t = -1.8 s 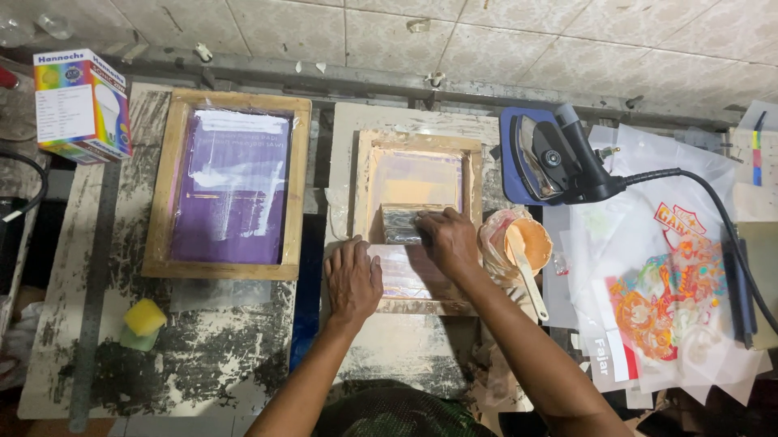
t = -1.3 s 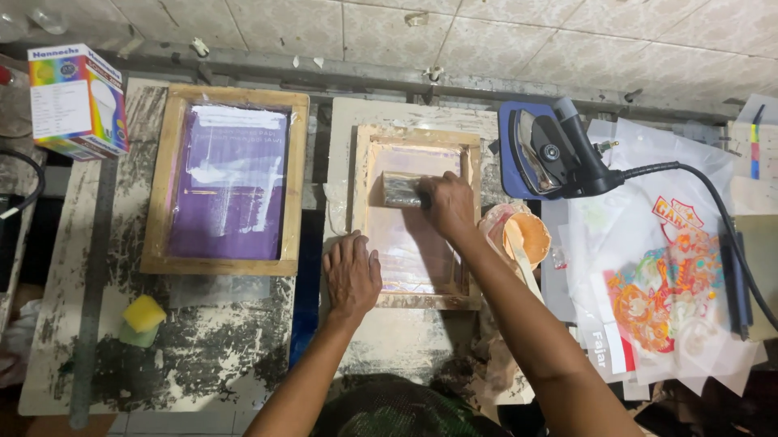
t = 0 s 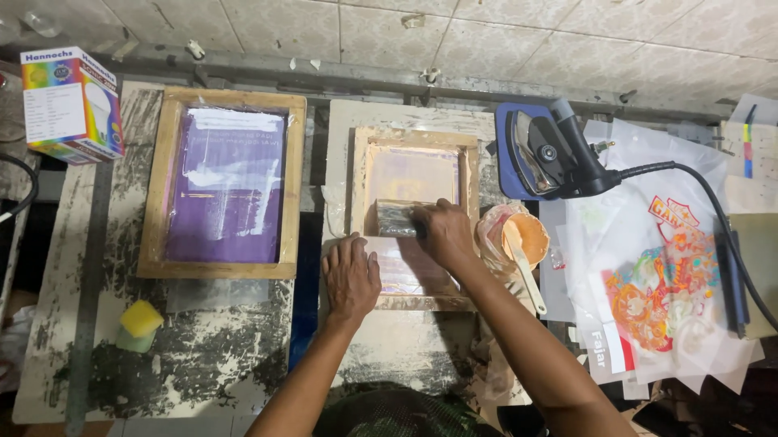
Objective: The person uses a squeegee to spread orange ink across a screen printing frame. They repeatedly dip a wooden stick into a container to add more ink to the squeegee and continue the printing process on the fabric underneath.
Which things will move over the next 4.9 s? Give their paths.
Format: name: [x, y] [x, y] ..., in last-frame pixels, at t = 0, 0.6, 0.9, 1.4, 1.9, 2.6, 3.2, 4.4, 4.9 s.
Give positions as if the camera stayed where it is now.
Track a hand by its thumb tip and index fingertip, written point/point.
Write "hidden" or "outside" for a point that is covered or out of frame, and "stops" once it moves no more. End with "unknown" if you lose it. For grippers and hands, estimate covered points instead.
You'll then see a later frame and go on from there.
ink-stained squeegee: [406, 218] [412, 212] [409, 174] [407, 191] [409, 175] [408, 191] [408, 173] [408, 172] [410, 206]
right hand: [421, 232]/[418, 228] [427, 222]/[429, 219] [423, 189]/[422, 183] [421, 199]/[422, 201] [425, 181]/[423, 182] [418, 201]/[417, 199] [424, 181]/[419, 176] [423, 181]/[419, 175] [425, 215]/[423, 211]

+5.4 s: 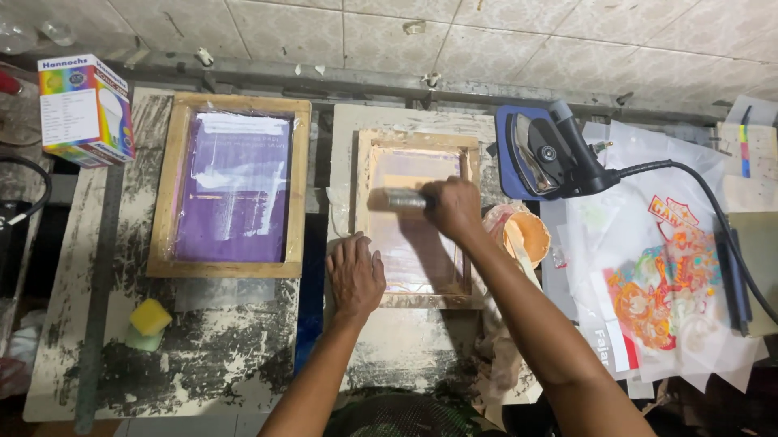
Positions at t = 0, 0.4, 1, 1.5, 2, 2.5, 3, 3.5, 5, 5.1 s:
ink-stained squeegee: [413, 199] [408, 212] [411, 227] [406, 208] [409, 201] [411, 175] [410, 188] [411, 175] [409, 218] [409, 231]
right hand: [430, 205]/[428, 201] [430, 223]/[426, 217] [426, 235]/[424, 231] [424, 217]/[420, 213] [419, 214]/[421, 213] [426, 186]/[423, 178] [424, 199]/[419, 191] [429, 184]/[427, 178] [428, 227]/[426, 226] [430, 237]/[427, 234]

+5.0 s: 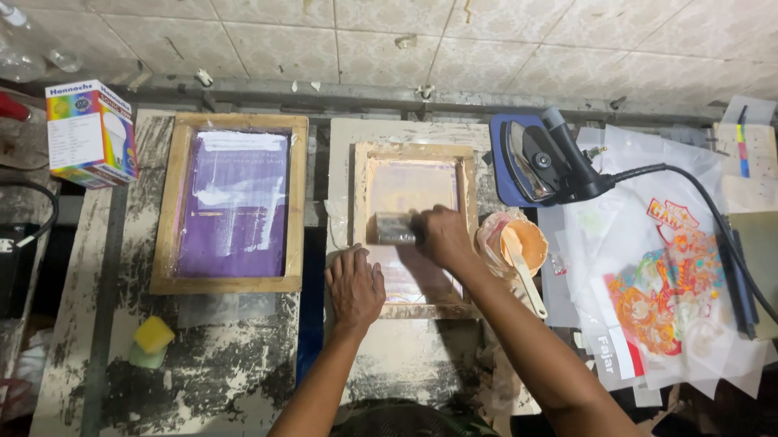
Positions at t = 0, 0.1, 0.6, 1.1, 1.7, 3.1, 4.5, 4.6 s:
ink-stained squeegee: [406, 228] [407, 241] [406, 241] [406, 207] [447, 193] [405, 227] [405, 184] [403, 199]
left hand: [377, 266]/[368, 256] [378, 266]/[369, 255] [377, 267]/[367, 256] [382, 281]/[364, 254] [380, 325]/[367, 308] [380, 289]/[371, 266] [386, 275]/[375, 258] [384, 275]/[373, 258]
right hand: [425, 237]/[423, 236] [427, 247]/[424, 244] [417, 248]/[416, 248] [423, 218]/[420, 212] [458, 219]/[466, 203] [411, 235]/[409, 233] [417, 195]/[417, 190] [418, 210]/[417, 209]

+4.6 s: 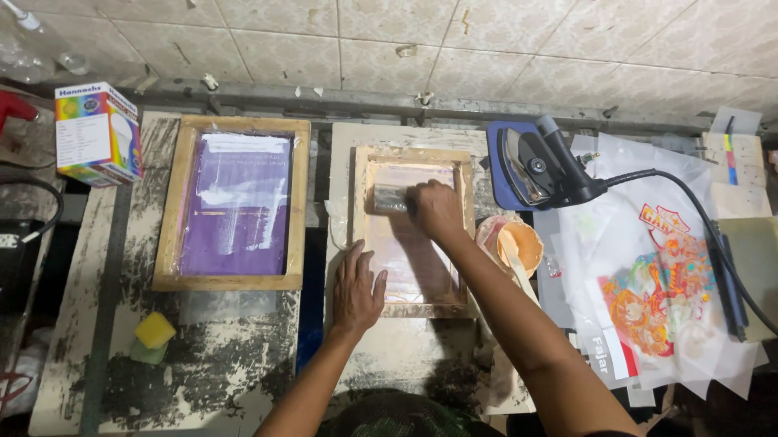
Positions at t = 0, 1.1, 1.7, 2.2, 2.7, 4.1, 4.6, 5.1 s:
ink-stained squeegee: [402, 199] [405, 216] [405, 235] [405, 226] [405, 225] [466, 163] [424, 198] [404, 230]
wooden screen frame with orange ink: [413, 232] [413, 232] [413, 232] [413, 232] [413, 232] [425, 218] [412, 239] [413, 235]
left hand: [384, 272]/[373, 255] [387, 272]/[373, 252] [390, 273]/[374, 252] [388, 274]/[372, 252] [390, 274]/[373, 252] [387, 280]/[375, 260] [379, 326]/[369, 314] [383, 280]/[376, 267]
right hand: [417, 211]/[416, 209] [421, 225]/[419, 223] [415, 242]/[415, 241] [420, 234]/[421, 235] [412, 238]/[412, 237] [480, 192]/[494, 178] [433, 220]/[437, 206] [408, 240]/[409, 238]

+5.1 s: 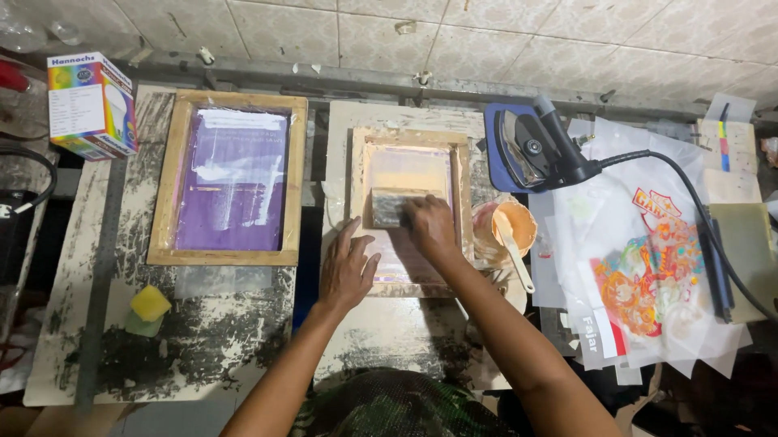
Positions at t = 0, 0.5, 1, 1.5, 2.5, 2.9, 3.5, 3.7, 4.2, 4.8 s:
ink-stained squeegee: [400, 209] [399, 182] [398, 186] [401, 171] [401, 168] [403, 191] [403, 164] [400, 208] [400, 204] [404, 196]
right hand: [404, 219]/[405, 217] [412, 189]/[413, 189] [407, 192]/[406, 194] [413, 180]/[415, 179] [416, 172]/[415, 171] [422, 204]/[421, 198] [416, 172]/[416, 169] [416, 218]/[414, 215] [407, 213]/[407, 211] [417, 206]/[418, 201]

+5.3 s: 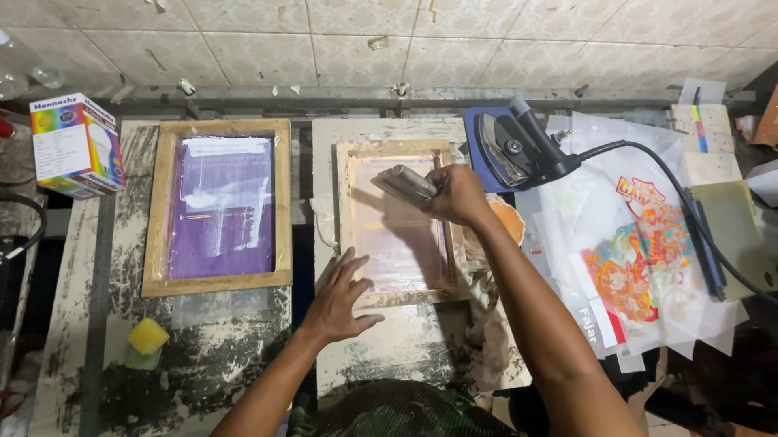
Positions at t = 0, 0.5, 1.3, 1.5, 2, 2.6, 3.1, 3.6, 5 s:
ink-stained squeegee: [407, 187] [441, 148] [394, 179] [390, 200] [387, 176] [389, 202] [389, 185] [389, 194] [392, 177]
left hand: [384, 315]/[371, 286] [374, 287]/[363, 271] [383, 307]/[374, 281] [379, 272]/[370, 258] [383, 267]/[366, 249] stops
right hand: [421, 208]/[428, 198] [454, 172]/[467, 164] [413, 195]/[409, 184] [397, 209]/[397, 206] [401, 187]/[400, 183] [395, 209]/[396, 210] [403, 200]/[405, 189] [398, 203]/[399, 202] [410, 187]/[408, 184]

